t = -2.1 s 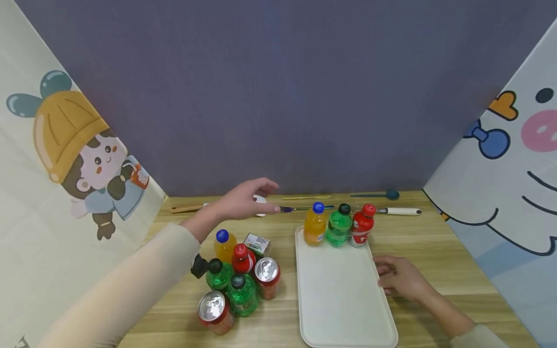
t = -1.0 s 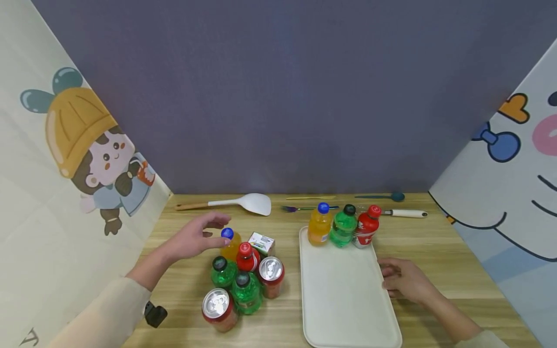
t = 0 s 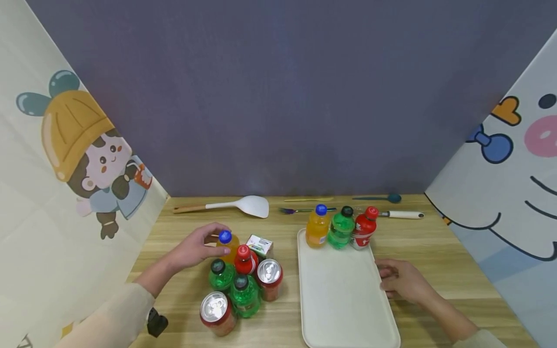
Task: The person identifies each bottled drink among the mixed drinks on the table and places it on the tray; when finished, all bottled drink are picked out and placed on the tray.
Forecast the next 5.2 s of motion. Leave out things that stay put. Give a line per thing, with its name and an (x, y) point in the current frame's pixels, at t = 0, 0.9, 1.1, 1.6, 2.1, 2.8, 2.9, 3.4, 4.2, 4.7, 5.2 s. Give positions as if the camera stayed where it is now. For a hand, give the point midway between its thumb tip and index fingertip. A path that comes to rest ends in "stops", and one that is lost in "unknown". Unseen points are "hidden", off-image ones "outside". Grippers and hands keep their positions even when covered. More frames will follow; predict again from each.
orange soda bottle with blue cap: (229, 246) (229, 247) (228, 246) (221, 239) (217, 226) (255, 205) (264, 205) (310, 212) (346, 231) (364, 243) (367, 251)
left hand: (231, 244) (232, 243) (231, 243) (224, 232) (218, 214) (259, 193) (269, 192) (321, 200) (364, 219) (382, 232) (384, 241)

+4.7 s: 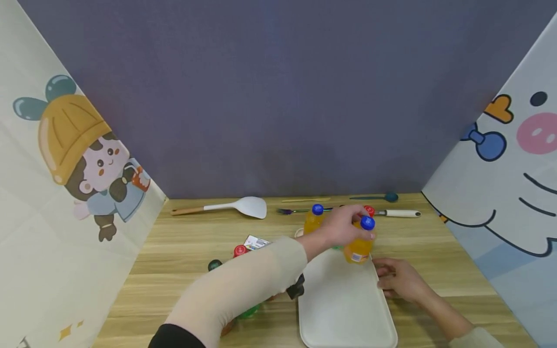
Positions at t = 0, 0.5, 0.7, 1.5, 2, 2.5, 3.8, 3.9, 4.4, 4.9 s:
orange soda bottle with blue cap: (360, 242) (364, 250) stops
left hand: (377, 231) (380, 239) (382, 241) (381, 241) (373, 238) (351, 226) (245, 232) (239, 236) (220, 259) (220, 271)

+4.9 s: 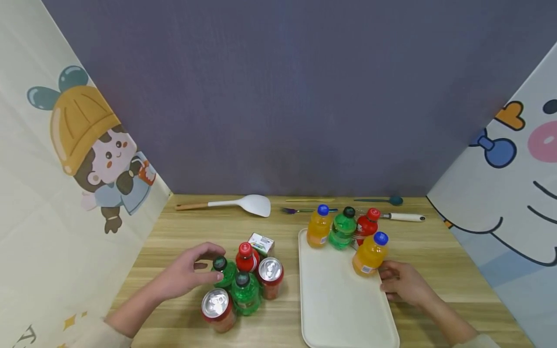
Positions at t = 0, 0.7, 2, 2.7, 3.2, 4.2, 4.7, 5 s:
green soda bottle with black cap: (224, 272) (223, 272) (222, 269) (216, 254) (215, 234) (277, 211) (313, 226) (328, 233)
left hand: (225, 267) (226, 271) (223, 267) (211, 244) (210, 220) (278, 195) (322, 210) (338, 220)

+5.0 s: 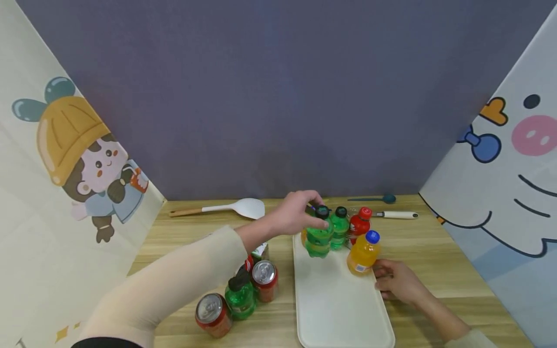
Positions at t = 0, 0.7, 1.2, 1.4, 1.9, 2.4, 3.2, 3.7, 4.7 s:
green soda bottle with black cap: (319, 233) (335, 245) (340, 252) stops
left hand: (329, 220) (346, 234) (353, 243) (352, 244) (354, 247) (350, 245) (312, 225) (269, 224) (245, 260)

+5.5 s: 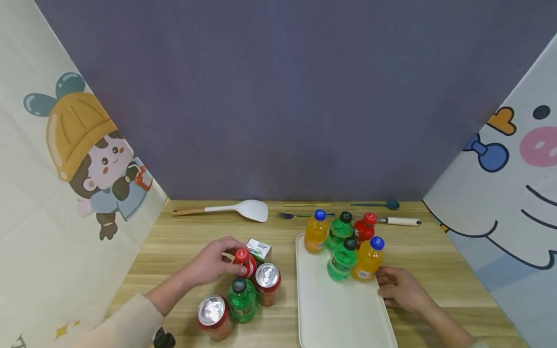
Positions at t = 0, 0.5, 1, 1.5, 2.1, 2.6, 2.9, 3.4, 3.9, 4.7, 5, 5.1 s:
red cola bottle: (245, 262) (243, 262) (240, 260) (233, 252) (232, 233) (265, 228) (285, 233) (310, 247) (315, 254) (322, 255) stops
left hand: (249, 264) (247, 264) (243, 261) (233, 247) (233, 225) (267, 218) (291, 221) (319, 239) (325, 247) stops

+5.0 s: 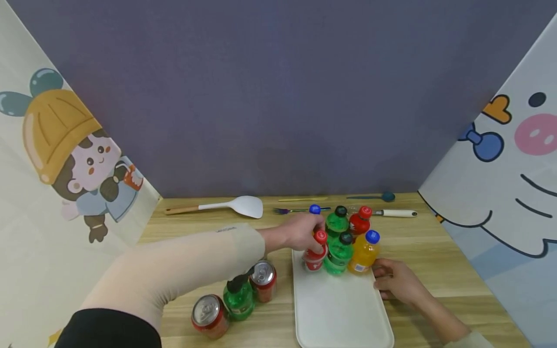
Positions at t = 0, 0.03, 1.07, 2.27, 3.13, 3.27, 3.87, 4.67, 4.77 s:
left hand: (324, 246) (324, 246) (310, 234) (242, 281) (245, 293) (244, 294) (245, 294) (248, 295) (250, 296)

